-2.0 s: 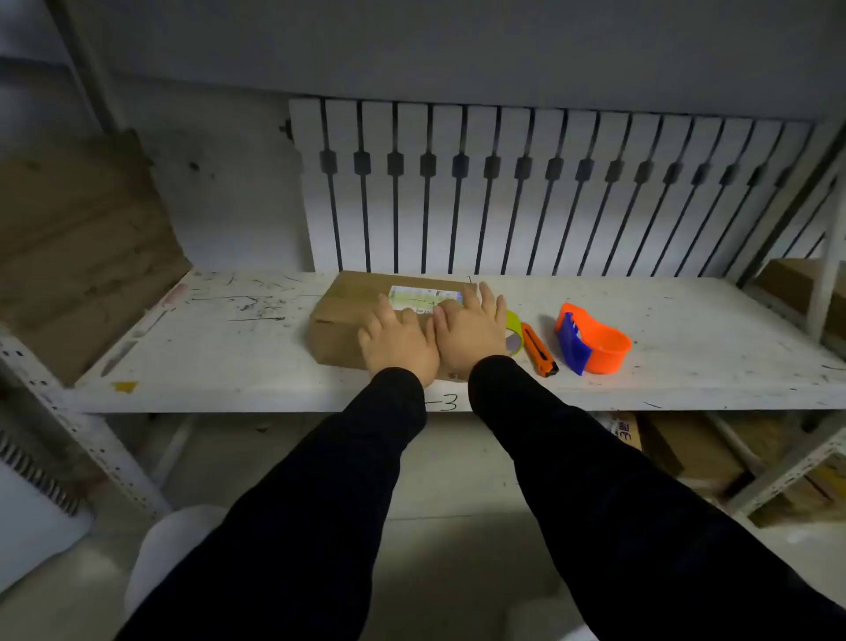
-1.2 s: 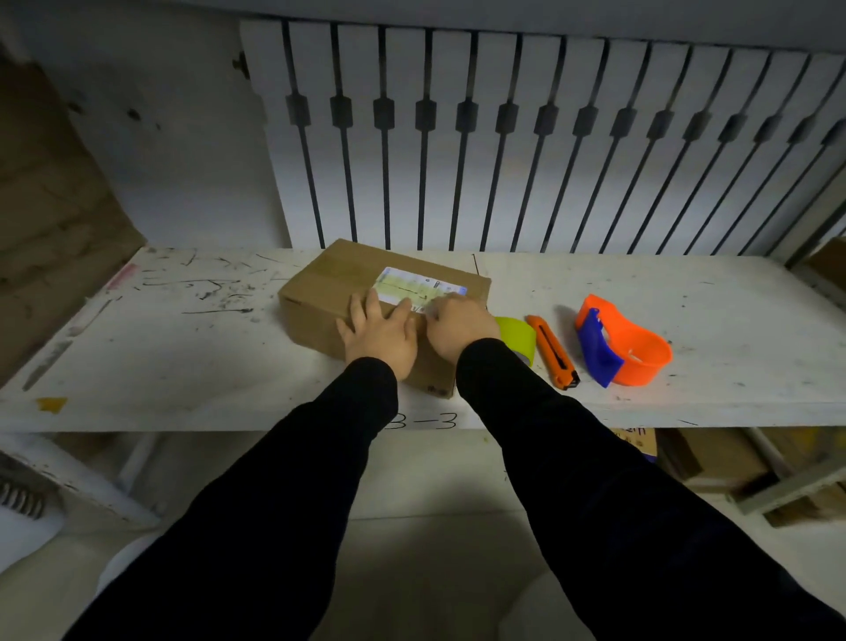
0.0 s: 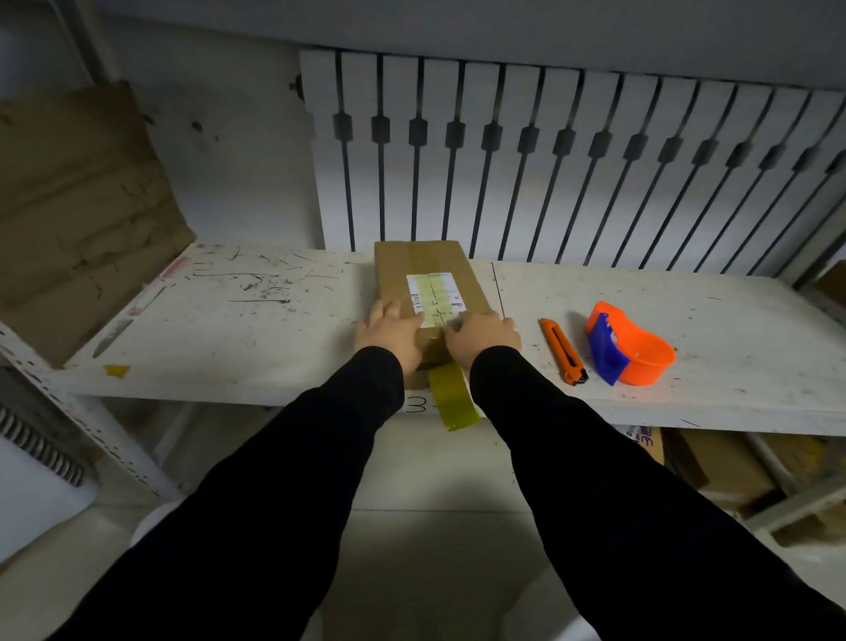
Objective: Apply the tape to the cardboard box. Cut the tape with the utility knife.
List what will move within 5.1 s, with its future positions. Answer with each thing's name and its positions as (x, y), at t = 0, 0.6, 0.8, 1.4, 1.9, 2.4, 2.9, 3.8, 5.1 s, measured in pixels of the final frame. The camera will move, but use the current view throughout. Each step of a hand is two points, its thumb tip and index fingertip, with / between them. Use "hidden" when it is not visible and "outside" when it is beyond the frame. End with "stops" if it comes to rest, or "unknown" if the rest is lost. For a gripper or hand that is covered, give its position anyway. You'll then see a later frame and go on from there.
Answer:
yellow tape roll: (455, 397) (455, 397) (455, 397) (455, 397) (455, 397) (455, 397) (455, 397) (455, 397) (416, 420)
orange utility knife: (562, 350) (562, 350) (562, 350) (562, 350) (562, 350) (562, 350) (560, 343) (565, 338) (495, 334)
left hand: (411, 347)/(420, 309) (400, 319)/(389, 312) (418, 320)/(398, 315) (428, 338)/(393, 324) (421, 340)/(395, 316) (500, 349)/(492, 313) (539, 391)/(548, 378) (547, 362)/(552, 366) (465, 378)/(465, 367)
right hand: (451, 320)/(467, 324) (415, 345)/(436, 305) (429, 350)/(438, 307) (428, 348)/(436, 311) (458, 351)/(448, 308) (507, 350)/(514, 330) (554, 370)/(553, 354) (544, 359)/(551, 356) (463, 354)/(472, 360)

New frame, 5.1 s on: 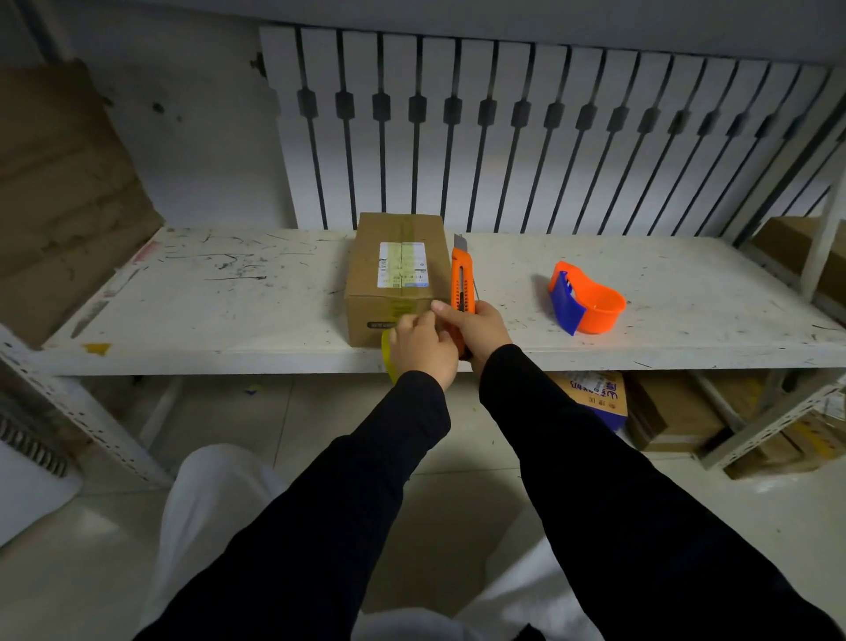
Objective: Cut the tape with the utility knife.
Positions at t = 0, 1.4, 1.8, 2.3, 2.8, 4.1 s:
yellow tape roll: (391, 354) (405, 369) (404, 370) (405, 363) (406, 365) (408, 384)
orange utility knife: (463, 288) (390, 288) (384, 290) (380, 298) (387, 296) (380, 304)
left hand: (436, 325)/(436, 318) (413, 340)/(403, 332) (406, 339)/(397, 331) (409, 342)/(396, 330) (411, 335)/(399, 329) (390, 346)/(407, 350)
right hand: (433, 304)/(442, 311) (409, 310)/(415, 289) (397, 311)/(412, 291) (397, 312)/(412, 290) (412, 307)/(416, 288) (395, 316)/(415, 288)

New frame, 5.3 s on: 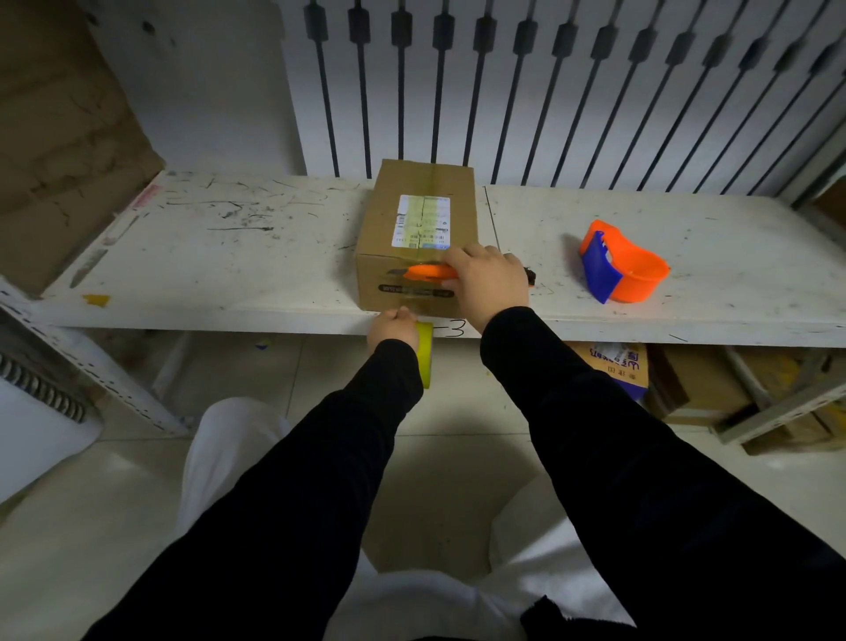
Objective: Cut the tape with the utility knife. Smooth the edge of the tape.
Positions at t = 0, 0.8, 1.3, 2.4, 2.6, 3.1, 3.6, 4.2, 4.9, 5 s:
yellow tape roll: (422, 354) (422, 355) (423, 355) (415, 356) (412, 365) (414, 369) (487, 364) (535, 263) (522, 241) (521, 243)
orange utility knife: (447, 274) (450, 289) (448, 290) (420, 247) (417, 253) (417, 252) (512, 225) (586, 256) (562, 261) (562, 252)
left hand: (401, 315)/(408, 320) (405, 317)/(414, 323) (400, 317)/(412, 319) (401, 316)/(413, 324) (400, 330)/(411, 336) (403, 332)/(415, 337) (489, 327)/(487, 326) (545, 279)/(541, 252) (542, 267)/(549, 220) (541, 248)/(550, 210)
right hand: (443, 271)/(444, 255) (461, 283)/(458, 272) (460, 284)/(459, 275) (405, 292)/(445, 247) (405, 292)/(442, 252) (409, 289)/(441, 251) (502, 229)/(523, 240) (589, 282)/(587, 270) (567, 268)/(564, 266) (561, 253)/(556, 245)

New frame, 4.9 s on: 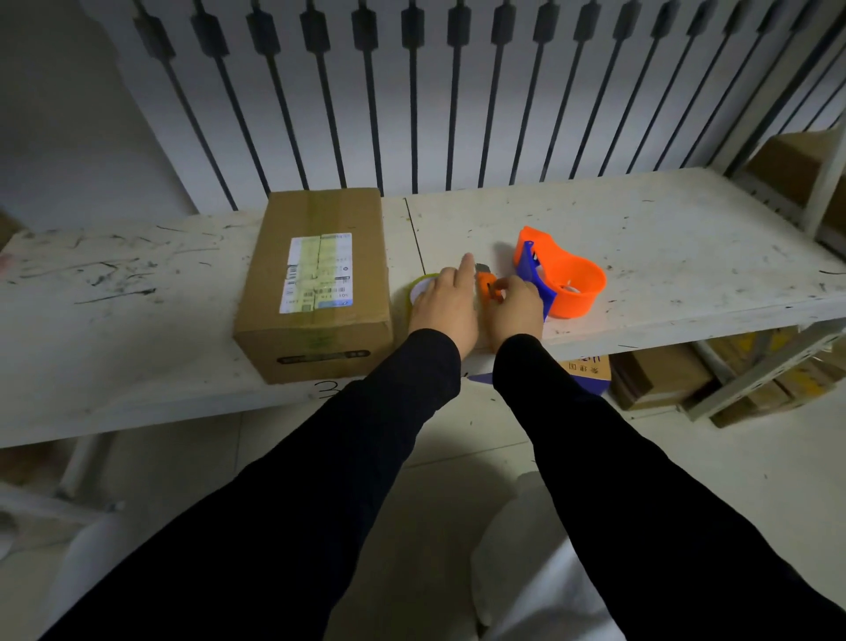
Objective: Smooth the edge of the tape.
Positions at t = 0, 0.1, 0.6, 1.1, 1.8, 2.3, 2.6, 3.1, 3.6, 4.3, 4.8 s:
yellow tape roll: (423, 293) (420, 299) (400, 340) (400, 340) (400, 340) (400, 340) (400, 340) (440, 304) (447, 301) (448, 335) (456, 360)
orange utility knife: (488, 288) (484, 282) (490, 311) stops
left hand: (464, 302)/(464, 246) (456, 287)/(460, 239) (313, 312)/(311, 285) (326, 347)/(290, 296) (310, 341)/(291, 294) (283, 357)/(275, 286) (374, 335)/(367, 262) (444, 326)/(445, 279) (440, 327)/(437, 306) (449, 349)/(434, 335) (464, 321)/(471, 326)
right hand: (496, 294)/(494, 290) (484, 282)/(479, 271) (330, 319)/(319, 291) (318, 335)/(327, 284) (314, 333)/(324, 285) (345, 355)/(323, 278) (387, 303)/(391, 257) (474, 316)/(479, 273) (470, 315)/(491, 265) (474, 293)/(463, 288) (473, 292)/(467, 296)

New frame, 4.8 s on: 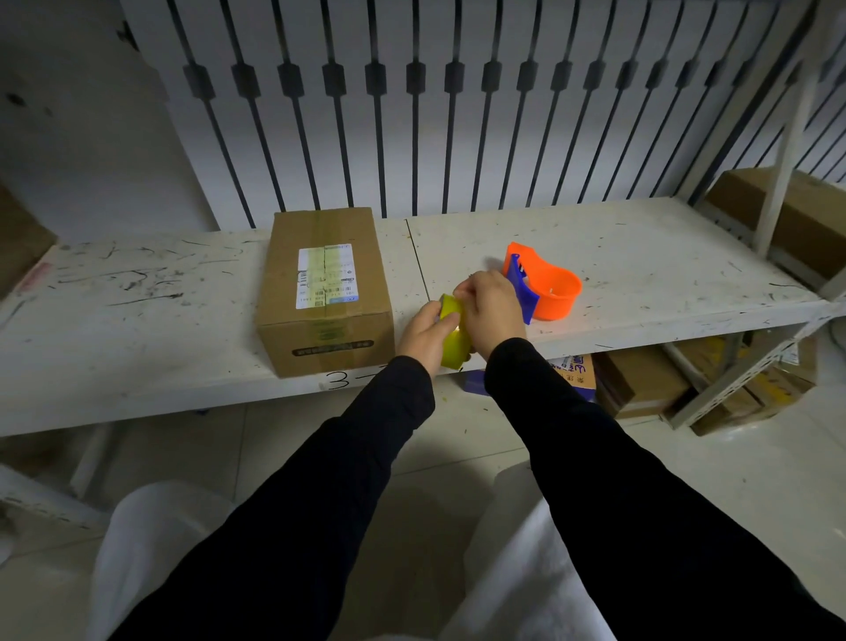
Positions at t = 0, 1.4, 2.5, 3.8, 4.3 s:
yellow tape roll: (453, 332) (445, 363) (458, 351) (457, 338) (443, 341)
left hand: (459, 312)/(465, 315) (457, 336)/(459, 345) (452, 269)/(459, 278) (450, 268)/(433, 238) (440, 274)/(436, 275)
right hand: (467, 288)/(461, 293) (447, 282)/(448, 278) (462, 263)/(469, 215) (466, 269)/(466, 257) (461, 275)/(455, 278)

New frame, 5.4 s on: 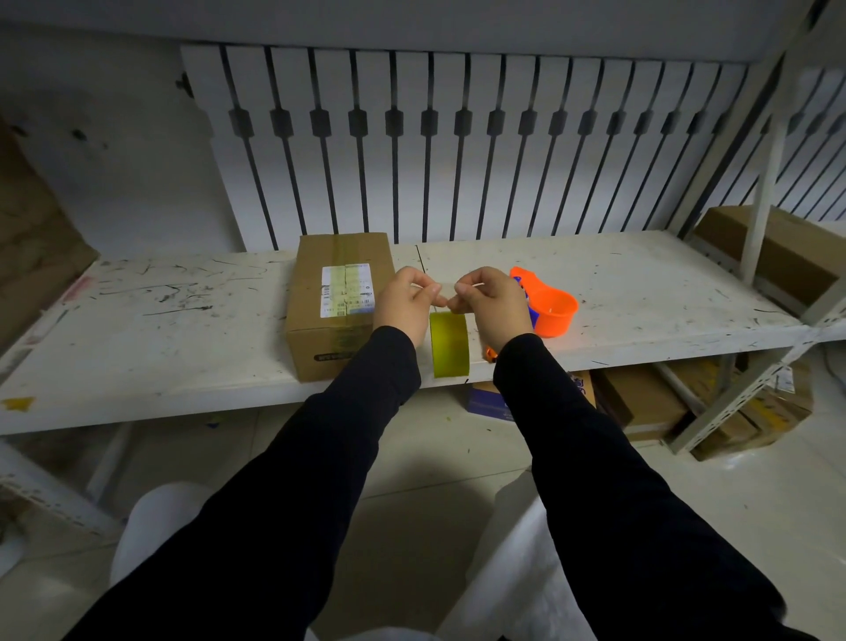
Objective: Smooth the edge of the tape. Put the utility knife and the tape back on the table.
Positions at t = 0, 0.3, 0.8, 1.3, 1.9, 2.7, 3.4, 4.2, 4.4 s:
yellow tape roll: (449, 344) (442, 351) (453, 339) (455, 325) (458, 328) (518, 280) (585, 271) (572, 303) (573, 305)
orange and blue tape dispenser: (547, 305) (547, 305) (547, 305) (547, 305) (547, 305) (547, 305) (574, 282) (549, 291) (552, 289)
left hand: (434, 283)/(433, 288) (435, 281)/(435, 285) (457, 310)/(460, 332) (455, 317)/(459, 321) (460, 297)/(451, 320) (527, 288)/(516, 292) (581, 296)/(539, 255) (553, 318)/(539, 320) (558, 318)/(545, 311)
right hand: (463, 282)/(457, 287) (449, 294)/(454, 291) (469, 279)/(468, 282) (473, 289)/(474, 287) (462, 273)/(453, 288) (550, 243)/(510, 272) (596, 283)/(599, 280) (573, 305)/(578, 323) (577, 305)/(583, 328)

